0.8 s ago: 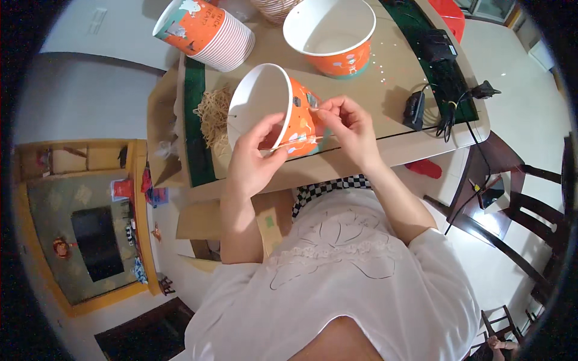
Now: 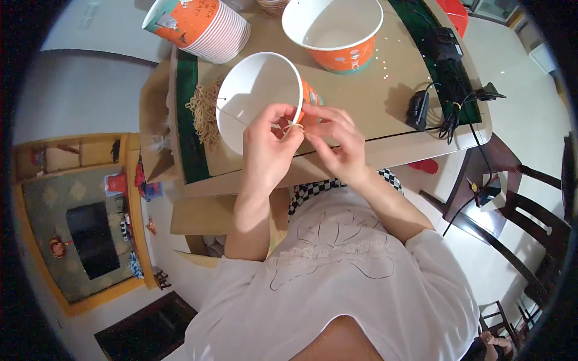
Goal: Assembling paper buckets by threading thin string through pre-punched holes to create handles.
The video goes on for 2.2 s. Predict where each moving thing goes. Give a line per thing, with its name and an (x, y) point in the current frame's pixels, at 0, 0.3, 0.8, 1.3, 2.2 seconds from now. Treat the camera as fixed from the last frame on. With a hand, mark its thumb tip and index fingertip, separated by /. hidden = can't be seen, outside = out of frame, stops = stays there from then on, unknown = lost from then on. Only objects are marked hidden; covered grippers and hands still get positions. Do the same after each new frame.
thin beige string: (284, 127) (286, 124) (272, 136) (290, 145) (296, 139)
left hand: (297, 126)/(294, 113) (302, 123)/(297, 110) (298, 124)/(289, 101) (290, 123)/(297, 115) (294, 120)/(289, 112)
right hand: (310, 136)/(312, 131) (312, 130)/(314, 126) (322, 114)/(324, 114) (314, 133)/(316, 132) (307, 115)/(304, 105)

